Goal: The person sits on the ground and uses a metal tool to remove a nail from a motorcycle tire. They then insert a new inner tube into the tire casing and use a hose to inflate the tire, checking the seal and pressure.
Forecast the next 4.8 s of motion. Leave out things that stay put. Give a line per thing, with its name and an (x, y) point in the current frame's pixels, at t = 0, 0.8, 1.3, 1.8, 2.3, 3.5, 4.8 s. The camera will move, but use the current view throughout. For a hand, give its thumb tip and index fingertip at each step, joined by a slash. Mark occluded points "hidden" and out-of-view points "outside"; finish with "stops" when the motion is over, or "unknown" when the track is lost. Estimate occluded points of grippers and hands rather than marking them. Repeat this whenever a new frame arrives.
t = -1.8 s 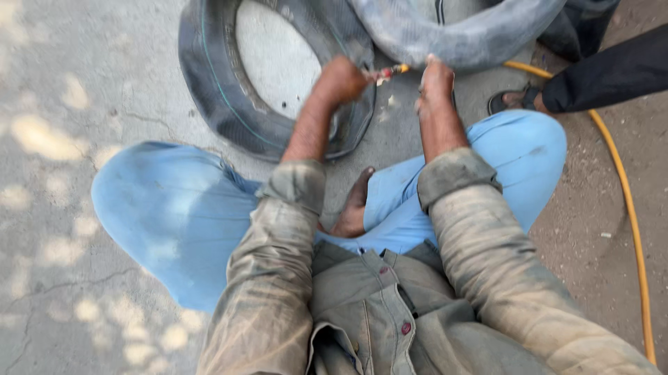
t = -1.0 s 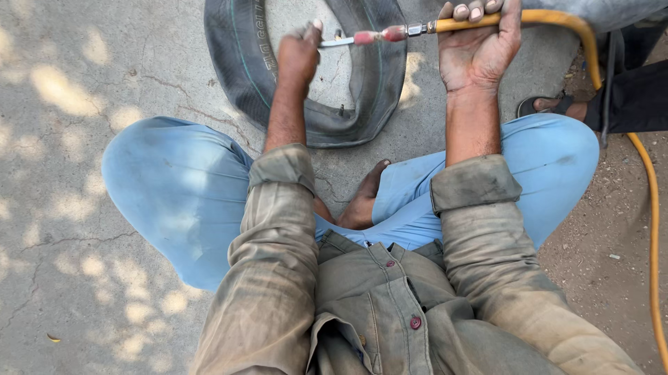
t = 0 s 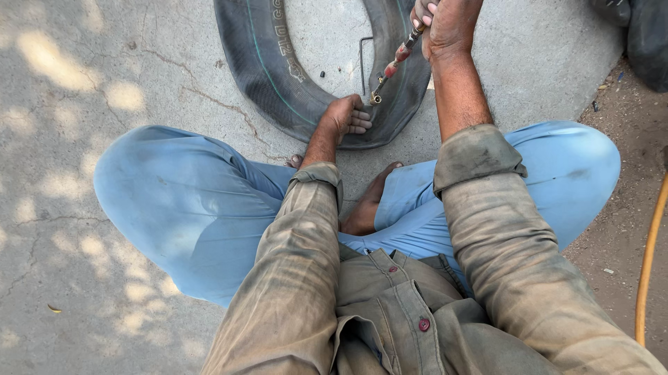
yellow air hose with red and metal nozzle: (402, 53) (390, 63) (382, 62) (378, 63) (373, 65) (366, 71) (366, 75)
left hand: (362, 104)/(367, 108) (376, 106)/(364, 117) (373, 106)/(364, 121) (369, 102)/(361, 115) (368, 102)/(358, 113) (367, 104)/(358, 118) (368, 106)/(359, 119)
right hand: outside/(442, 9) outside/(425, 12) outside/(410, 4) outside/(410, 6) outside/(391, 14) (359, 49)/(364, 46) (361, 52)/(367, 46)

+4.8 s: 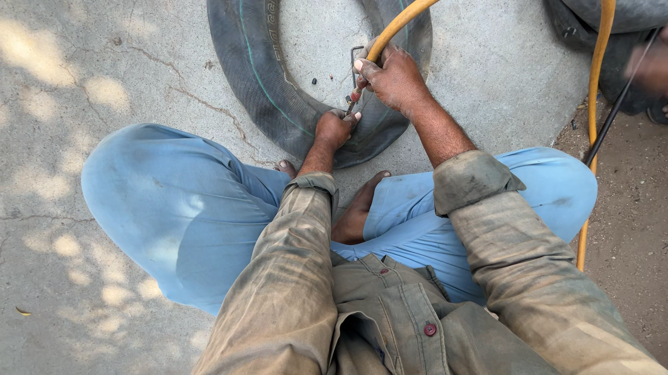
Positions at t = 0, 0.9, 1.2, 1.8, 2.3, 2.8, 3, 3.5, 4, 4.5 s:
black inner tube with green stripe: (259, 89) (262, 92) (263, 92) (263, 90) (263, 89) (266, 91) (267, 92) (270, 93) (270, 92) (265, 66)
yellow air hose with red and metal nozzle: (360, 85) (359, 86) (360, 87) (359, 85) (360, 85) (361, 82) (363, 77) (364, 65) (373, 47) (381, 23)
left hand: (360, 115)/(350, 128) (361, 115)/(350, 128) (361, 114)/(351, 126) (361, 115)/(351, 126) (362, 114)/(351, 126) (362, 113)/(350, 125) (362, 112)/(351, 125) (363, 109)/(353, 123) (369, 96)/(356, 117) (348, 62)/(352, 86)
right hand: (358, 64)/(364, 58) (358, 62)/(365, 57) (359, 62)/(366, 57) (358, 63)/(365, 60) (358, 62)/(364, 57) (361, 54)/(366, 50) (365, 45)/(369, 38) (366, 26)/(368, 21) (376, 10)/(377, 2) outside

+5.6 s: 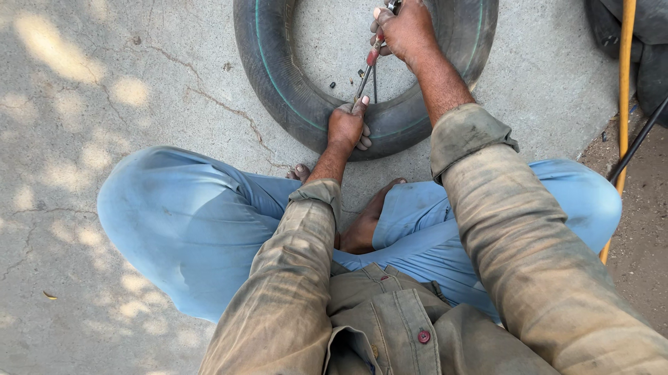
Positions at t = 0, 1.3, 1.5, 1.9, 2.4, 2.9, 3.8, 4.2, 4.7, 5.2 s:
right hand: (380, 12)/(378, 15) (376, 10)/outside (375, 10)/outside (373, 10)/outside (371, 8)/outside (372, 9)/outside (373, 6)/outside (370, 3)/outside (369, 1)/(369, 5) (367, 0)/(368, 4)

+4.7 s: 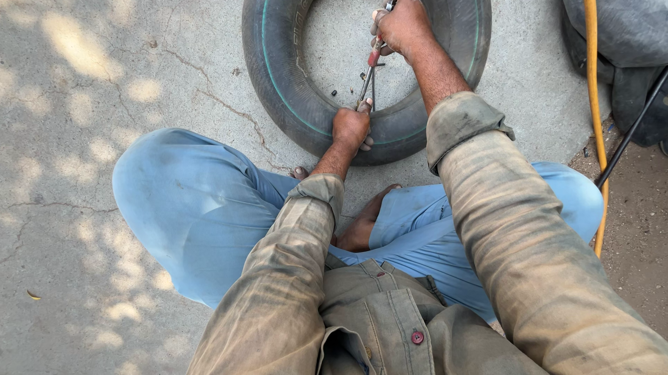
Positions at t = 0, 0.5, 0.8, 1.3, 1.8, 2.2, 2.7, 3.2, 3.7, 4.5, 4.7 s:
yellow air hose with red and metal nozzle: (377, 49) (375, 49) (376, 49) (375, 47) (375, 47) (376, 44) (378, 46) (379, 44) (376, 47) (413, 17) (393, 27)
left hand: (371, 102)/(367, 121) (370, 101)/(366, 120) (370, 101)/(367, 121) (370, 100)/(366, 120) (369, 100)/(364, 119) (371, 98)/(366, 116) (372, 97)/(366, 116) (372, 97)/(366, 118) (371, 98)/(365, 115) (368, 109)/(348, 101) (369, 107)/(354, 103)
right hand: (378, 14)/(378, 18) (376, 13)/(376, 17) (377, 13)/(379, 16) (377, 11)/(377, 15) (376, 11)/(376, 16) (378, 9)/(377, 14) (379, 9)/(380, 14) (380, 9)/(380, 15) (379, 10)/(378, 15) outside outside/(397, 7)

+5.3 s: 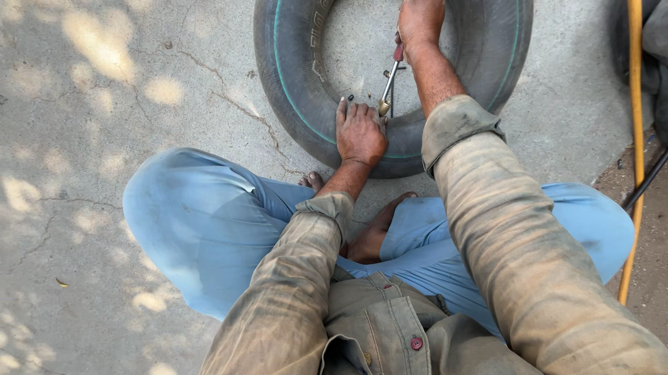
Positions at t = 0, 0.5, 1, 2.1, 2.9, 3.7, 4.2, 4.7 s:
yellow air hose with red and metal nozzle: (399, 52) (394, 66) (395, 64) (391, 63) (391, 64) (392, 61) (391, 59) (409, 33)
right hand: outside/(403, 12) (407, 3)/(401, 15) (414, 5)/(404, 14) outside outside outside outside outside

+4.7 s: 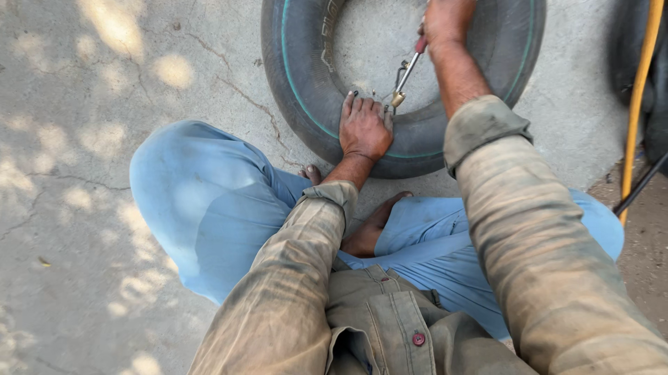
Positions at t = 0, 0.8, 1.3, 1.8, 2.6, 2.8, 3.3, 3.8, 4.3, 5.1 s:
black inner tube with green stripe: (303, 94) (295, 89) (406, 71) (395, 90) (570, 185) (495, 168) (335, 132) (395, 98) (407, 72) (449, 58)
yellow air hose with red and metal nozzle: (422, 44) (512, 127) (459, 149) (409, 191) stops
left hand: (389, 115)/(377, 108) (389, 101)/(376, 98) (360, 25)/(371, 30) outside (573, 225)/outside (587, 163)/outside (503, 173)/(521, 35) (504, 161)/(623, 100) (538, 178)/outside (587, 198)/(640, 144)
right hand: outside/(435, 3) (495, 137)/(499, 141) (457, 171)/(460, 170) (461, 183)/(462, 113) (480, 238)/(546, 128) (550, 241)/(546, 129) (537, 161)/(523, 102) (581, 175)/(568, 99) (626, 194)/(613, 108) (636, 196)/(633, 117)

